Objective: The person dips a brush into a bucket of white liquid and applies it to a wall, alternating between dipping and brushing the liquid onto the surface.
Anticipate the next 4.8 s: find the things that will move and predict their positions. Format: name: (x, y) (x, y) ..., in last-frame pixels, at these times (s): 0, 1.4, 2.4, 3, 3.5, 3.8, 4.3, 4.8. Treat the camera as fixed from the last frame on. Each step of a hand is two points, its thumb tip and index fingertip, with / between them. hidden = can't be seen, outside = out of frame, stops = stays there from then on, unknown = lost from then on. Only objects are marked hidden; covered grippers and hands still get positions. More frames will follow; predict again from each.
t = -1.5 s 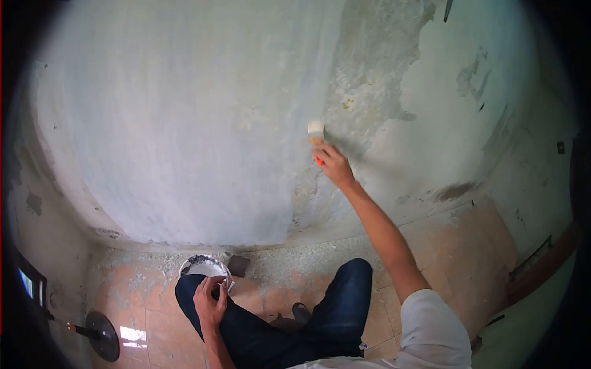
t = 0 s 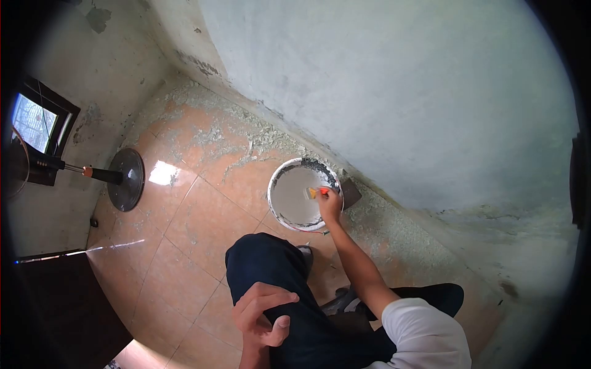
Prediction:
paintbrush with yellow and orange handle: (315, 193) (322, 224) (318, 224) (320, 222) (320, 221) (320, 222) (322, 224) (332, 226)
left hand: (290, 311)/(288, 296) (308, 174)/(314, 162) (295, 160)/(312, 135) (303, 164)/(320, 134) (339, 162)/(336, 136) (343, 160)/(337, 135) (342, 159)/(337, 135) (347, 159)/(346, 136)
right hand: (317, 189)/(321, 188) (327, 232)/(328, 231) (323, 231)/(327, 231) (328, 229)/(328, 230) (325, 229)/(329, 228) (326, 230)/(331, 230) (328, 231)/(334, 235) (335, 234)/(330, 236)

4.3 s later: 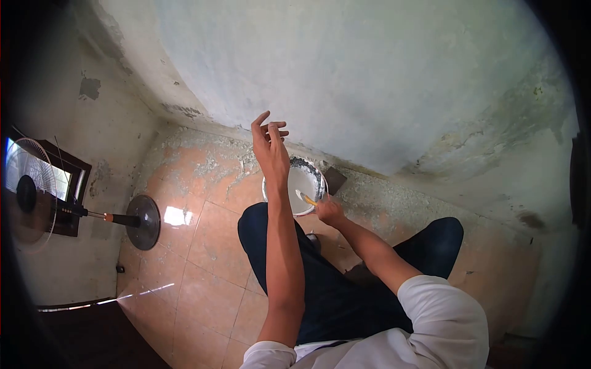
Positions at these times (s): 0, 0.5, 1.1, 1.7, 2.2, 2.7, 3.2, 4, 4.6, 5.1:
paintbrush with yellow and orange handle: (309, 200) (319, 201) (440, 134) hidden hidden hidden hidden hidden hidden hidden
left hand: (272, 121)/(269, 112) (276, 121)/(276, 112) (336, 121)/(339, 116) (401, 158)/(403, 152) (343, 161)/(341, 149) (373, 164)/(369, 153) (377, 168)/(372, 155) (372, 168)/(368, 156) (378, 166)/(374, 154) (377, 165)/(372, 153)
right hand: (316, 204)/(322, 207) (324, 207)/(321, 210) (444, 161)/(437, 149) unknown

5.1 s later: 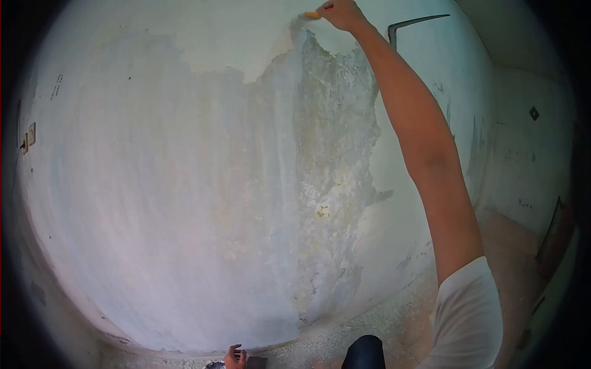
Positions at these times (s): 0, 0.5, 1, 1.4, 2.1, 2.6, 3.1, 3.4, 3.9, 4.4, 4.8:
paintbrush with yellow and orange handle: (313, 15) (310, 77) (311, 80) (309, 125) (309, 140) (309, 152) (312, 177) (315, 245) (310, 143) (300, 149) (307, 222)
left hand: (245, 350)/(240, 345) (248, 352)/(243, 346) (245, 353)/(241, 347) (244, 355)/(241, 349) (246, 354)/(243, 348) (249, 356)/(247, 349) (245, 356)/(242, 349) (249, 356)/(246, 350) (249, 357)/(246, 350) (252, 357)/(249, 350) (253, 359)/(250, 353)
right hand: (310, 14)/(320, 15) (317, 80)/(323, 83) (313, 73)/(320, 69) (316, 134)/(319, 135) (311, 55)/(317, 57) (311, 145)/(314, 142) (319, 188)/(323, 189) (321, 243)/(327, 241) (317, 154)/(325, 155) (306, 153)/(308, 149) (316, 221)/(316, 220)

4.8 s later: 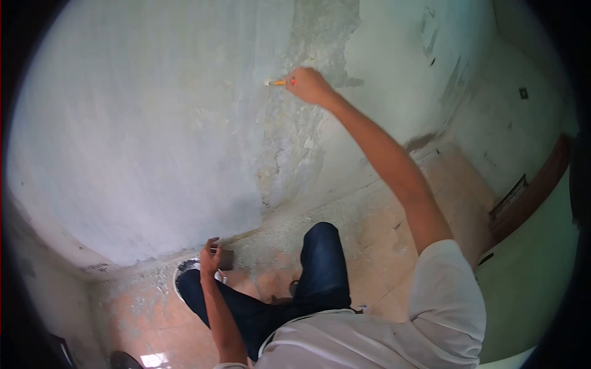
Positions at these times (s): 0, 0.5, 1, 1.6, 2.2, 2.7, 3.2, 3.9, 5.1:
paintbrush with yellow and orange handle: (279, 83) (287, 26) (282, 62) (282, 166) (287, 66) (253, 253) (195, 282) (200, 271) (288, 144)
left hand: (221, 245)/(218, 238) (222, 245)/(219, 238) (226, 243)/(223, 236) (226, 244)/(222, 237) (226, 244)/(223, 237) (225, 249)/(222, 244) (184, 254)/(181, 250) (181, 251)/(179, 247) (237, 222)/(237, 216)
right hand: (288, 82)/(288, 82) (293, 32)/(287, 27) (281, 63)/(290, 55) (287, 157)/(287, 157) (291, 86)/(291, 66) (254, 250)/(255, 250) (193, 280)/(194, 279) (204, 258)/(202, 265) (302, 158)/(294, 145)

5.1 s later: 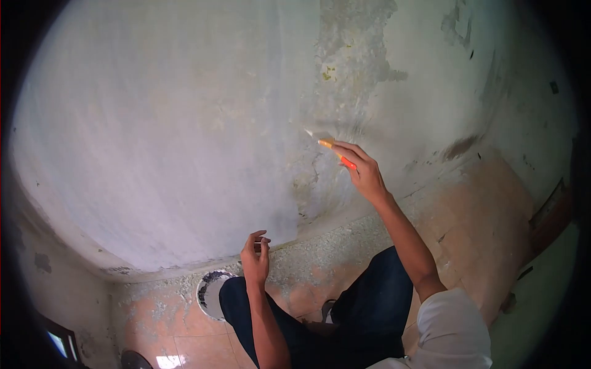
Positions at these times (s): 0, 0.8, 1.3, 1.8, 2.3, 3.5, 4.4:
paintbrush with yellow and orange handle: (327, 145) (321, 77) (316, 162) (315, 56) outside (314, 102) (304, 162)
left hand: (264, 239)/(264, 231) (266, 231)/(266, 225) (265, 234)/(265, 227) (268, 234)/(267, 227) (265, 235)/(264, 229) (258, 234)/(257, 227) (252, 238)/(250, 231)
right hand: (344, 162)/(335, 145) (338, 88)/(323, 73) (329, 168)/(316, 160) (336, 71)/(321, 60) (337, 20)/(320, 8) (330, 112)/(320, 100) (316, 172)/(307, 167)

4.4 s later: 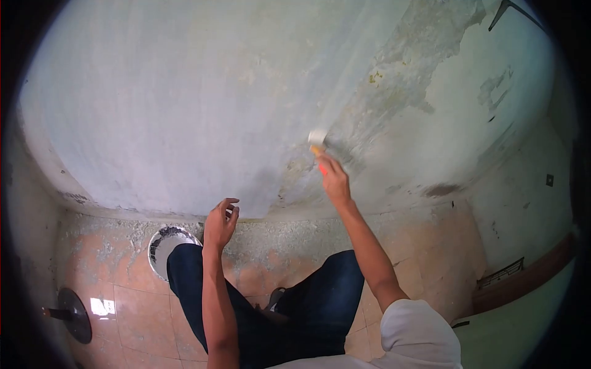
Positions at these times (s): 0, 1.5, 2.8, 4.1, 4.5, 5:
paintbrush with yellow and orange handle: (318, 151) (270, 217) (179, 247) (250, 229) (328, 181) (317, 163)
left hand: (237, 209)/(236, 202) (202, 215)/(201, 208) (103, 253)/(105, 238) (153, 214)/(160, 202) (189, 209)/(197, 202) (184, 205)/(191, 199)
right hand: (325, 165)/(319, 157) (277, 219)/(275, 214) (183, 238)/(185, 242) (265, 229)/(256, 231) (342, 190)/(333, 188) (316, 183)/(317, 169)

